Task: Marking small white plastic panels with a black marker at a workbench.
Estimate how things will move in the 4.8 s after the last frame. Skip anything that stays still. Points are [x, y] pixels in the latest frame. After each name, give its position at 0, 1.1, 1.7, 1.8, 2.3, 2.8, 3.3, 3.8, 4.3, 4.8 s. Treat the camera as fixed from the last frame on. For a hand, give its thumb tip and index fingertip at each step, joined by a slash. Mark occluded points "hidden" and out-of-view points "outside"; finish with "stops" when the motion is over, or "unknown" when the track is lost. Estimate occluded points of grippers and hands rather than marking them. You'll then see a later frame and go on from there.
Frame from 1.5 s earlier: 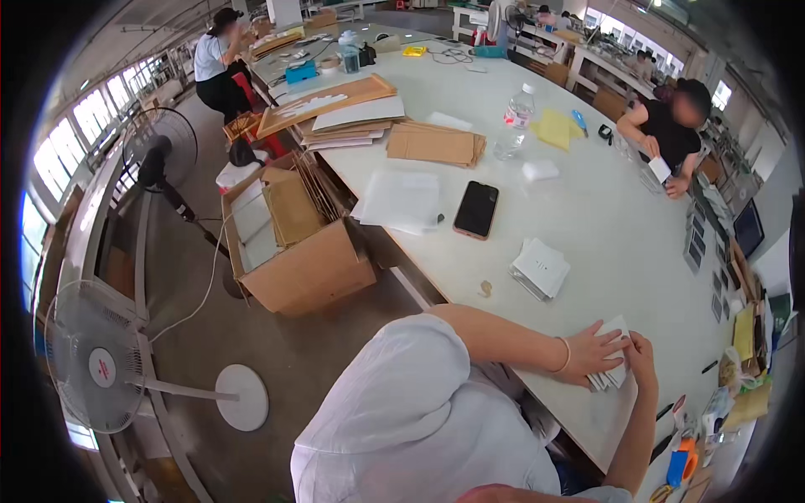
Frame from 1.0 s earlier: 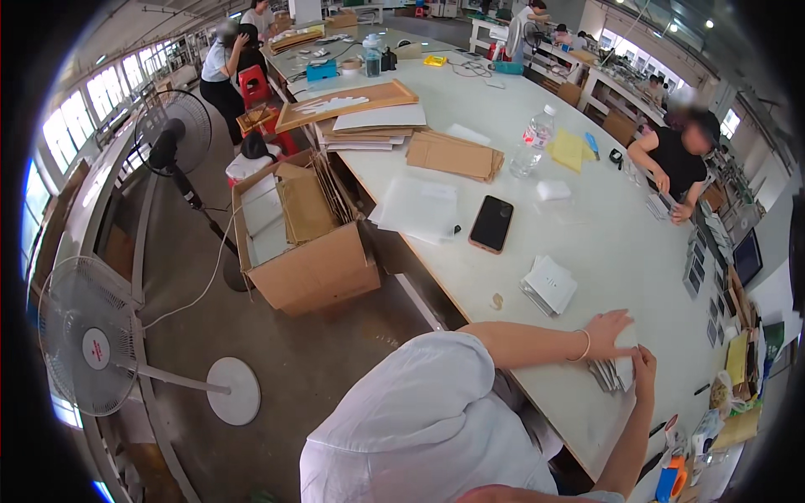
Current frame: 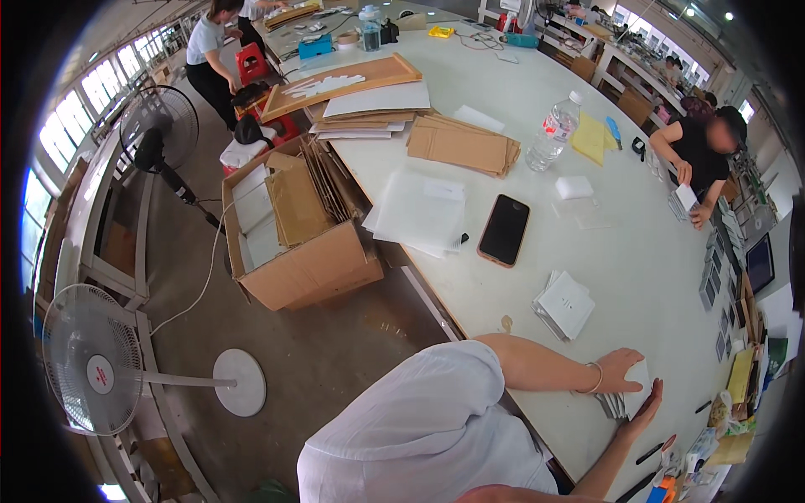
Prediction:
black marker: [649, 453] [649, 453] [649, 453] [649, 453] [649, 453] [649, 453] [649, 453] [639, 459] [653, 397] [650, 365]
stack of white plastic panels: [628, 390] [619, 386] [615, 384] [615, 386] [617, 385] [613, 388] [608, 389] [626, 388] [624, 398] [621, 382]
left hand: [635, 389]/[640, 358] [630, 380]/[634, 350] [588, 416]/[623, 388] [596, 406]/[625, 388] [616, 361]/[623, 337] [620, 363]/[620, 358] [615, 354]/[615, 353] [603, 409]/[646, 370] [604, 417]/[643, 383] [598, 406]/[630, 387]
right hand: [660, 397]/[661, 381] [651, 378]/[650, 357] [634, 362]/[627, 360] [633, 368]/[626, 366] [658, 375]/[647, 358] [602, 405]/[639, 362] [601, 405]/[626, 373] [642, 467]/[649, 451] [647, 391]/[654, 383] [647, 360]/[644, 346]

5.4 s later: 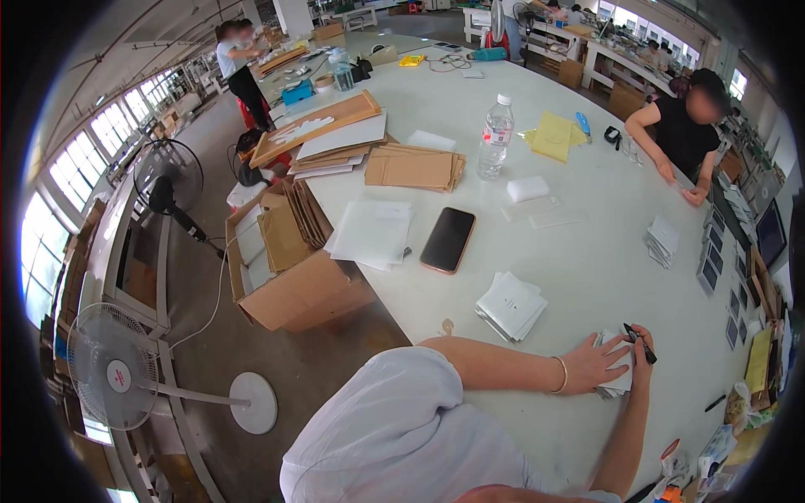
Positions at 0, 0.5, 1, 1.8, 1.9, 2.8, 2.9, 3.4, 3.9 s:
black marker: [640, 343] [646, 350] [645, 351] [652, 377] [646, 377] [637, 369] [637, 369] [638, 384] [634, 383]
left hand: [592, 390]/[623, 366] [610, 382]/[615, 327] [617, 365]/[609, 325] [591, 388]/[613, 340] stops
right hand: [637, 338]/[634, 327] [645, 346]/[645, 330] [642, 348]/[645, 331] [643, 355]/[639, 358] [630, 355]/[629, 361] [621, 349]/[621, 362] [622, 350]/[622, 363] [624, 362]/[621, 380] [620, 361]/[620, 378]

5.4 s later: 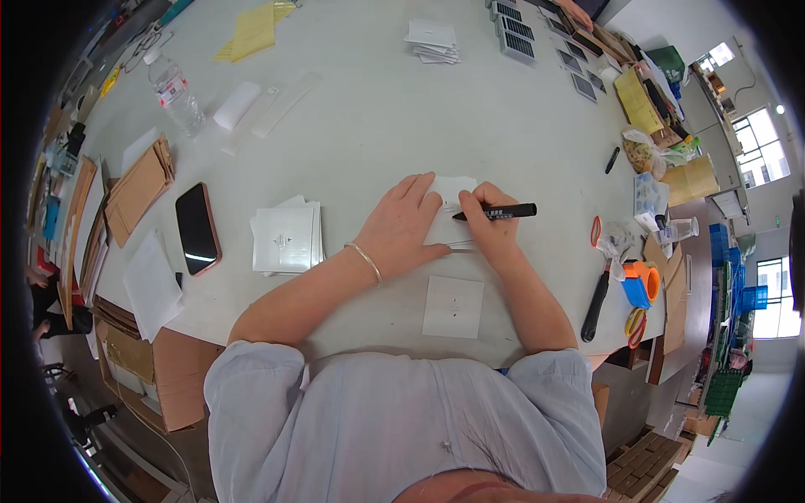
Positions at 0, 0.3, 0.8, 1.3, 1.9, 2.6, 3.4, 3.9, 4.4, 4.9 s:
black marker: [497, 211] [491, 218] [519, 206] [494, 203] [497, 213] [523, 206] [488, 205] [492, 214] [525, 203] [489, 208]
small white square panel: [449, 210] [449, 210] [450, 214] [457, 304] [456, 305] [456, 305] hidden hidden hidden hidden
small white square panel: hidden hidden hidden [448, 210] [448, 210] [452, 222] [461, 304] [461, 304] [461, 304] hidden
small white square panel: hidden hidden hidden hidden hidden hidden [448, 211] [448, 211] [453, 239] [458, 306]
left hand: [442, 247]/[434, 202] [443, 246]/[435, 201] [442, 249]/[436, 207] [445, 322]/[449, 284] [440, 245]/[435, 203] [443, 256]/[439, 213] [440, 247]/[434, 205] [442, 248]/[433, 204] [446, 273]/[447, 229] [444, 256]/[437, 216]
right hand: [462, 195]/[474, 211] [455, 199]/[469, 214] [483, 183]/[491, 204] [460, 182]/[471, 199] [461, 196]/[475, 211] [497, 179]/[500, 198] [454, 188]/[467, 203] [457, 200]/[470, 213] [502, 176]/[505, 195] [455, 190]/[467, 204]

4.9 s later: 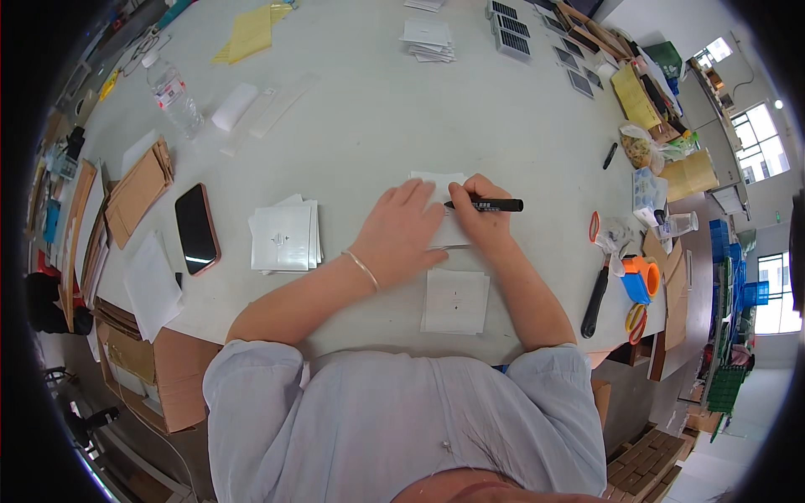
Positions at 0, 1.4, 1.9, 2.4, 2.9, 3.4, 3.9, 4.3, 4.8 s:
black marker: [485, 204] [504, 195] [479, 205] [487, 211] [492, 208] [489, 203] [482, 207] [482, 212] [509, 202]
small white square panel: [444, 209] [454, 279] [456, 294] [456, 294] [456, 294] hidden hidden hidden hidden
small white square panel: hidden [443, 208] [443, 208] [443, 208] [443, 208] [457, 298] stops
left hand: [441, 253]/[433, 212] [446, 311]/[448, 275] [434, 247]/[426, 208] [432, 245]/[426, 206] [432, 245]/[427, 206] [440, 321]/[443, 288] [432, 246]/[427, 208] [432, 244]/[424, 207] [435, 260]/[428, 220]
right hand: [451, 187]/[463, 201] [475, 176]/[484, 196] [445, 188]/[456, 201] [451, 196]/[465, 210] [459, 192]/[471, 207] [456, 185]/[467, 200] [448, 191]/[459, 206] [449, 200]/[463, 213] [476, 182]/[483, 201]

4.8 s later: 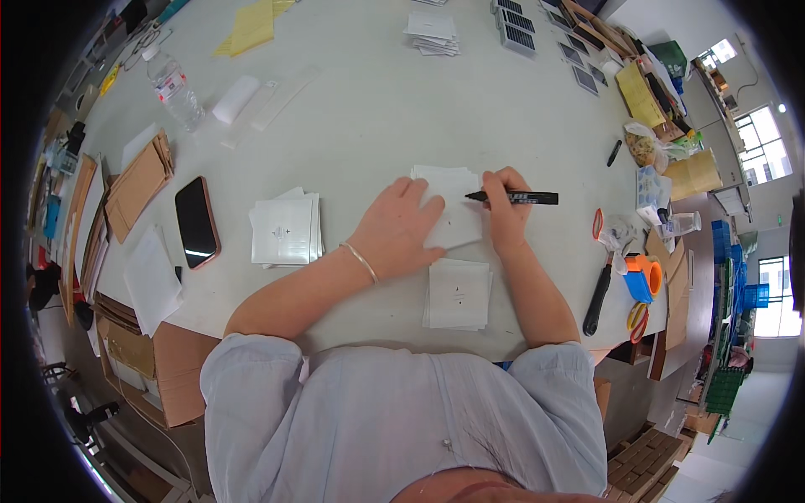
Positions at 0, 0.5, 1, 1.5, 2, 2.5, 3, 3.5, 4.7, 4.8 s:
black marker: [513, 197] [489, 197] [493, 201] [489, 205] [519, 191] [484, 202] [490, 204] [486, 208] [500, 193] [493, 195]
small white square panel: [450, 214] [460, 303] [460, 303] [460, 303] [460, 303] hidden hidden hidden hidden hidden
small white square panel: hidden [446, 200] [446, 200] [446, 200] [455, 239] [465, 297] [465, 297] [465, 297] hidden hidden
small white square panel: hidden hidden hidden hidden hidden [445, 202] [445, 202] [445, 202] [459, 287] [460, 295]
left hand: [437, 255]/[431, 214] [442, 246]/[438, 211] [439, 235]/[431, 195] [440, 234]/[430, 192] [448, 273]/[441, 230] [438, 244]/[430, 204] [435, 244]/[425, 203] [434, 244]/[424, 204] [443, 311]/[444, 274] [442, 303]/[442, 268]
right hand: [480, 177]/[487, 196] [457, 178]/[468, 193] [459, 184]/[471, 199] [455, 190]/[468, 205] [491, 168]/[497, 188] [450, 185]/[462, 199] [454, 189]/[467, 205] [452, 195]/[465, 208] [471, 175]/[481, 192] [463, 177]/[474, 193]

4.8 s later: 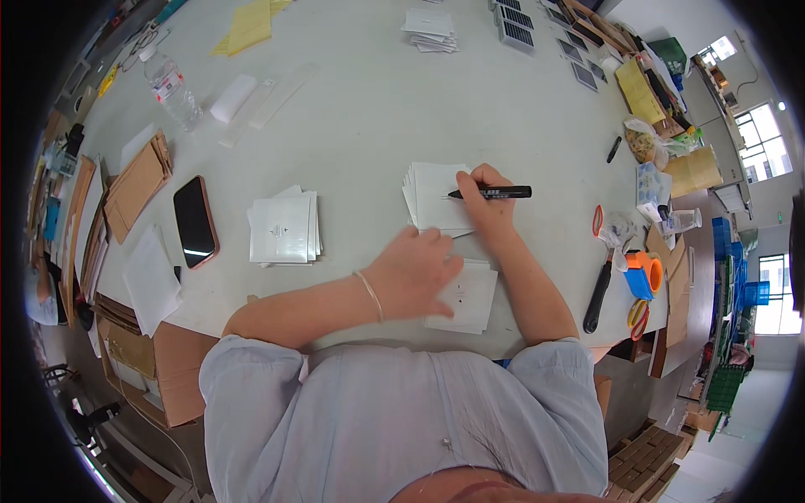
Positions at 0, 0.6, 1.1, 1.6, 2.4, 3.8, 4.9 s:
black marker: [492, 192] [487, 195] [483, 201] [515, 189] [474, 198] [487, 189] [493, 196]
small white square panel: [443, 197] [443, 197] [443, 197] [452, 227] [463, 309] stops
left hand: [441, 301]/[440, 266] [437, 232]/[427, 195] [438, 227]/[425, 189] [445, 261]/[436, 219] [433, 246]/[423, 199] [443, 258]/[438, 219] [436, 233]/[426, 190]
right hand: [461, 175]/[472, 191] [454, 178]/[466, 192] [451, 186]/[464, 199] [484, 167]/[489, 186] [440, 185]/[453, 197] [455, 171]/[467, 187] [459, 180]/[470, 196]

